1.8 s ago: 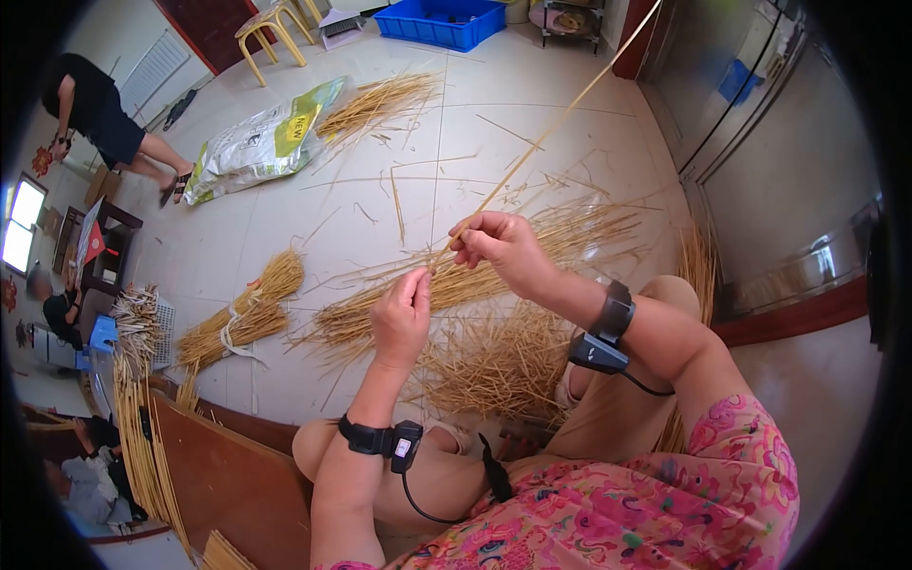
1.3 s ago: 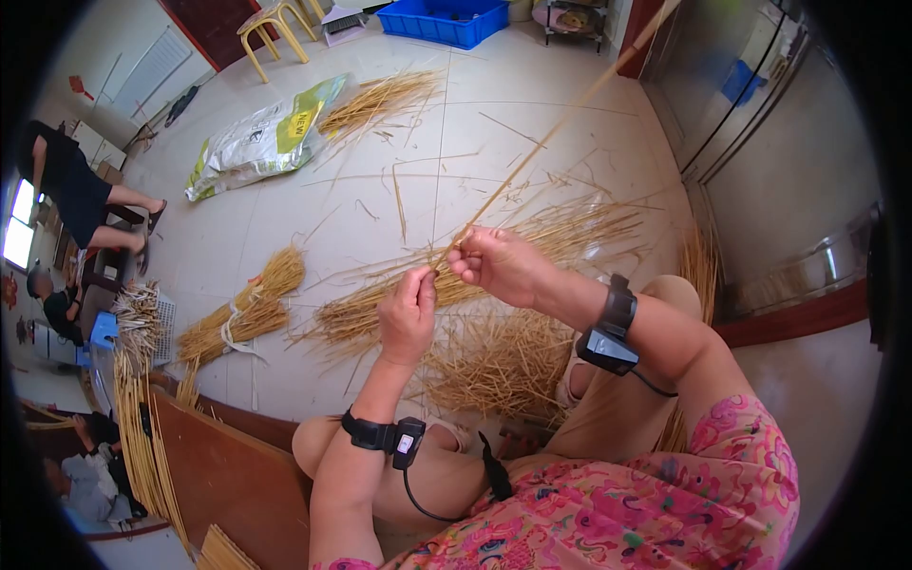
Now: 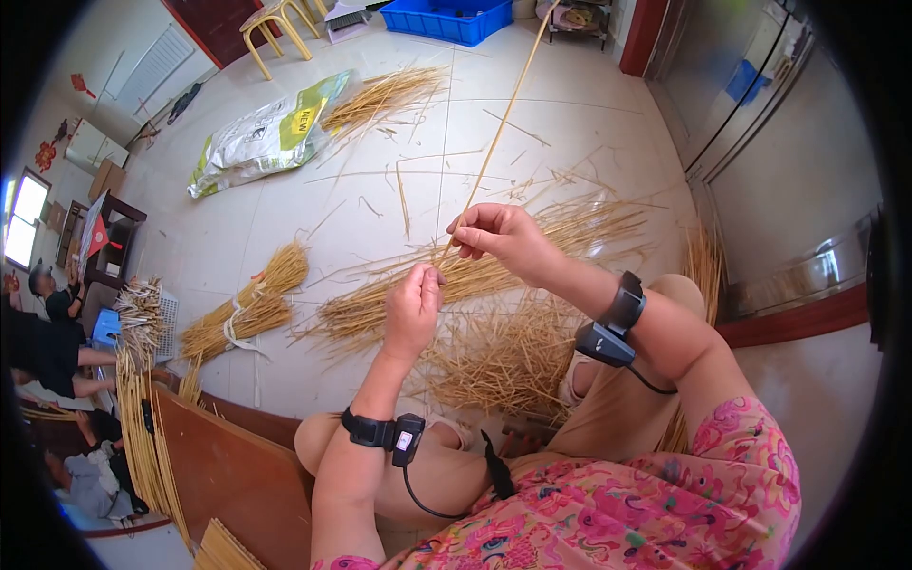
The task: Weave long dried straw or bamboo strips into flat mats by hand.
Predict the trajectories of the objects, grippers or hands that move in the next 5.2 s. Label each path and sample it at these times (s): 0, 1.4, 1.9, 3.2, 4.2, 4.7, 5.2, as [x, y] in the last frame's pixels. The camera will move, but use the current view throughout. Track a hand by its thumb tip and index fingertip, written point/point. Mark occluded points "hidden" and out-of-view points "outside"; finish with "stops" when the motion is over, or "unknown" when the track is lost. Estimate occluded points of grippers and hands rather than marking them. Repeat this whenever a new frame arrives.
long dried straw stalk: [497, 135] [518, 137] [527, 140] [516, 193] [513, 203] [484, 229] [484, 231]
left hand: [436, 273]/[439, 280] [438, 274]/[440, 276] [440, 277]/[441, 275] [430, 277]/[423, 265] [418, 273]/[417, 264] [429, 280]/[429, 269] [426, 275]/[422, 271]
right hand: [459, 232]/[454, 236] [462, 235]/[458, 241] [462, 243]/[461, 251] [458, 235]/[447, 244] [475, 217]/[465, 230] [456, 249]/[447, 258] [463, 229]/[447, 243]

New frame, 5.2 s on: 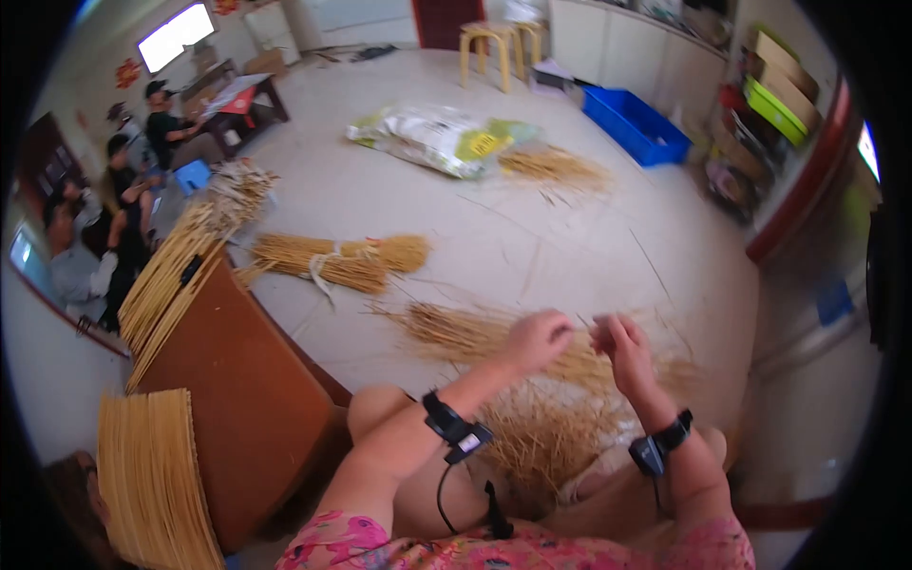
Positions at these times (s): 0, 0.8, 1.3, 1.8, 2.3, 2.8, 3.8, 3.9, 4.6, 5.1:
long dried straw stalk: [627, 325] [617, 320] [630, 317] [645, 306] [648, 313] [638, 322] [639, 298] [647, 293] [656, 296] [652, 312]
left hand: [569, 332]/[566, 327] [568, 342]/[567, 339] [573, 331]/[573, 328] [594, 322]/[598, 317] [596, 315]/[603, 308] [596, 319]/[596, 318] [489, 246]/[495, 246] [471, 241]/[477, 240] [580, 328]/[579, 321] [587, 336]/[587, 333]
right hand: [615, 314]/[596, 318] [602, 324]/[585, 330] [612, 320]/[594, 324] [633, 310]/[622, 306] [633, 314]/[628, 313] [612, 325]/[605, 320] [658, 297]/[650, 296] [670, 291]/[662, 290] [665, 289]/[657, 293] [604, 327]/[599, 332]

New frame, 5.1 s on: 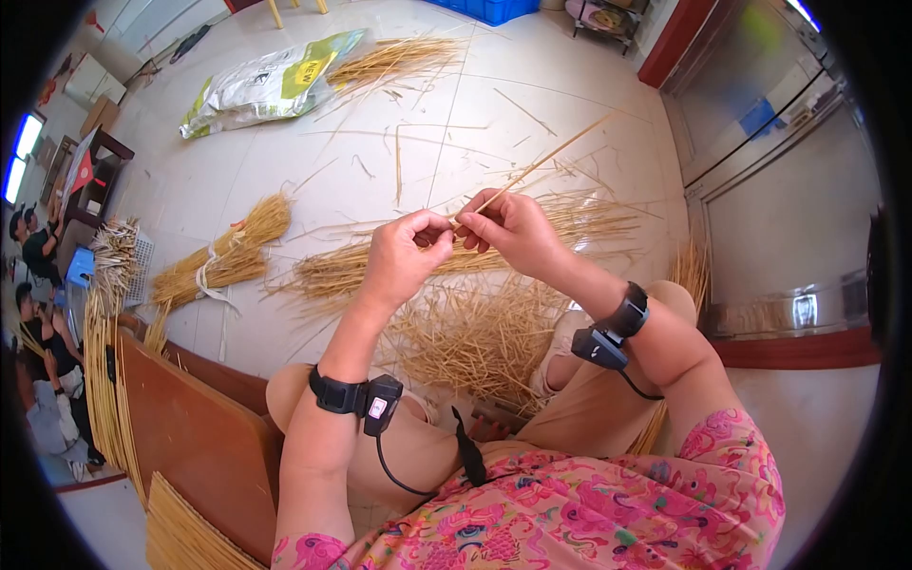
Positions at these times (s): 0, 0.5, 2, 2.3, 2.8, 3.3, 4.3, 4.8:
long dried straw stalk: [524, 174] [535, 179] [553, 176] [544, 173] [529, 175] [522, 181] [544, 178] [526, 149]
left hand: [449, 235]/[448, 231] [442, 237]/[442, 230] [394, 215]/[394, 215] [427, 230]/[431, 221] [441, 241]/[440, 234] [441, 245]/[438, 240] [391, 214]/[385, 215] [445, 241]/[450, 235]

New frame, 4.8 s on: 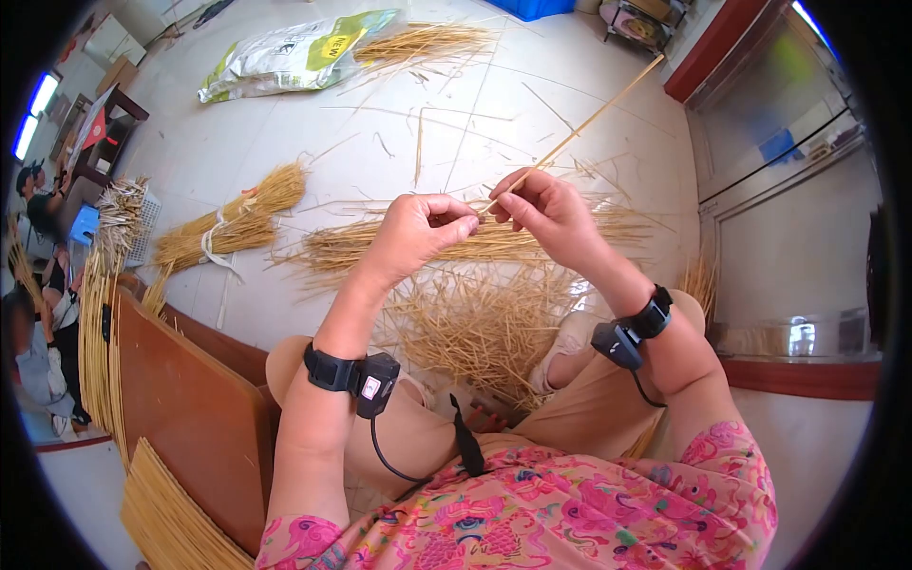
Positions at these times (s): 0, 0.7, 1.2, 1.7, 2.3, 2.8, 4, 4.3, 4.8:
long dried straw stalk: [564, 142] [570, 150] [574, 156] [575, 156] [591, 156] [588, 157] [569, 176] [574, 172] [585, 176]
left hand: [473, 225]/[477, 219] [466, 228]/[469, 229] [455, 211]/[458, 210] [466, 227]/[469, 225] [441, 208]/[435, 208] [468, 223]/[468, 218] [473, 226]/[469, 215] [470, 214]/[462, 213] [457, 201]/[451, 200]
right hand: [503, 198]/[496, 198] [488, 217]/[486, 216] [489, 215]/[485, 214] [487, 218]/[487, 215] [495, 207]/[495, 207] [493, 208]/[495, 209] [487, 209]/[491, 213] [491, 204]/[493, 211] [494, 199]/[496, 205]

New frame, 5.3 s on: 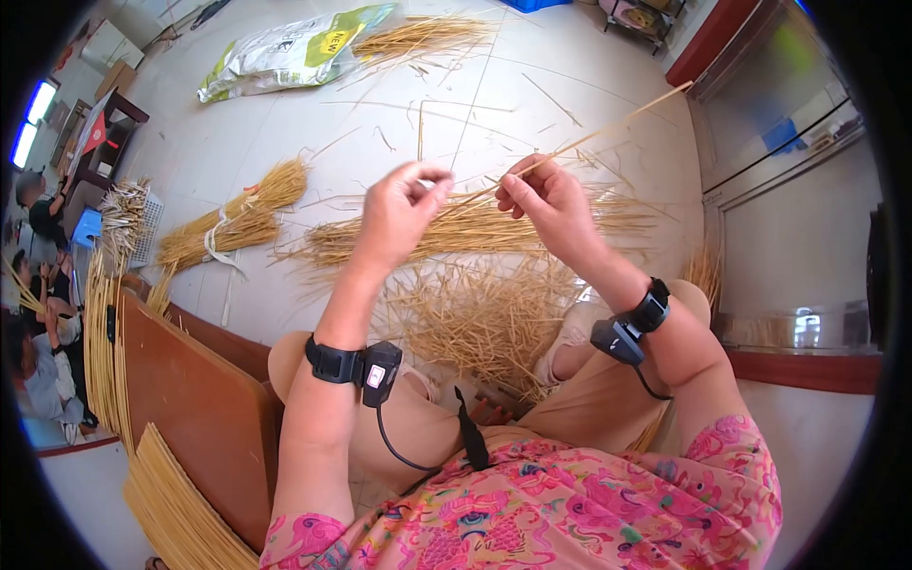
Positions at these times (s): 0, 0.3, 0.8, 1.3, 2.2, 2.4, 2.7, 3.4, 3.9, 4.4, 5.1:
long dried straw stalk: [570, 147] [565, 138] [363, 161] [302, 148] [754, 334] [700, 372] hidden hidden hidden hidden hidden
left hand: [453, 188]/[445, 181] [469, 210]/[472, 205] [348, 125]/[352, 119] [280, 130]/[285, 126] [423, 192]/[405, 149] [424, 204]/[411, 163] [415, 214]/[402, 177] [427, 298]/[422, 298] [408, 244]/[404, 237] [417, 233]/[418, 231] [402, 212]/[405, 205]
right hand: [507, 179]/[507, 184] [503, 182]/[503, 187] [530, 150]/[521, 149] [441, 295]/[434, 289] [736, 367]/[736, 367] [662, 441]/[665, 439] [621, 486]/[626, 479] [649, 225]/[635, 213] [538, 218]/[542, 213] [546, 208]/[550, 203] [503, 229]/[498, 232]

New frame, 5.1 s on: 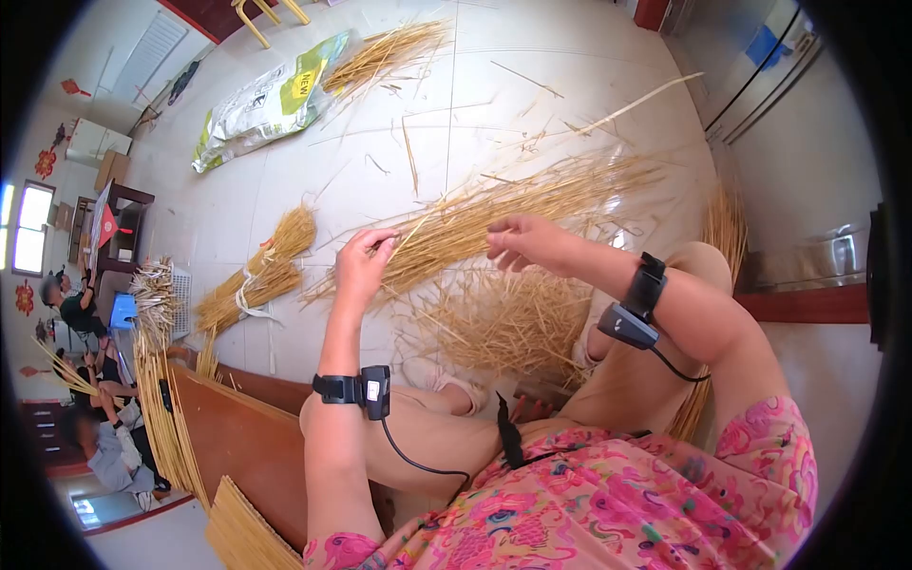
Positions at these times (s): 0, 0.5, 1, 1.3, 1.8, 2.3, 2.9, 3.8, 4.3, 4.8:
long straw stalk with pale tip: [534, 151] [583, 160] [582, 140] [585, 133] [585, 141] [571, 126] [554, 129] [564, 130] [579, 121] [582, 119]
left hand: [392, 244]/[393, 236] [417, 247]/[386, 194] [431, 226]/[430, 211] [450, 222]/[451, 210] [435, 211]/[432, 211] [411, 262]/[407, 253] [442, 225]/[449, 226] [335, 197]/[350, 200] [476, 236]/[463, 215] [383, 245]/[386, 228]
right hand: [487, 236]/[488, 238] [499, 182]/[491, 192] [495, 176]/[482, 184] [483, 194]/[473, 202] [497, 182]/[493, 192] [562, 123]/[550, 136] [526, 142]/[519, 152] [544, 139]/[538, 146] [498, 182]/[494, 190] [545, 131]/[534, 140]

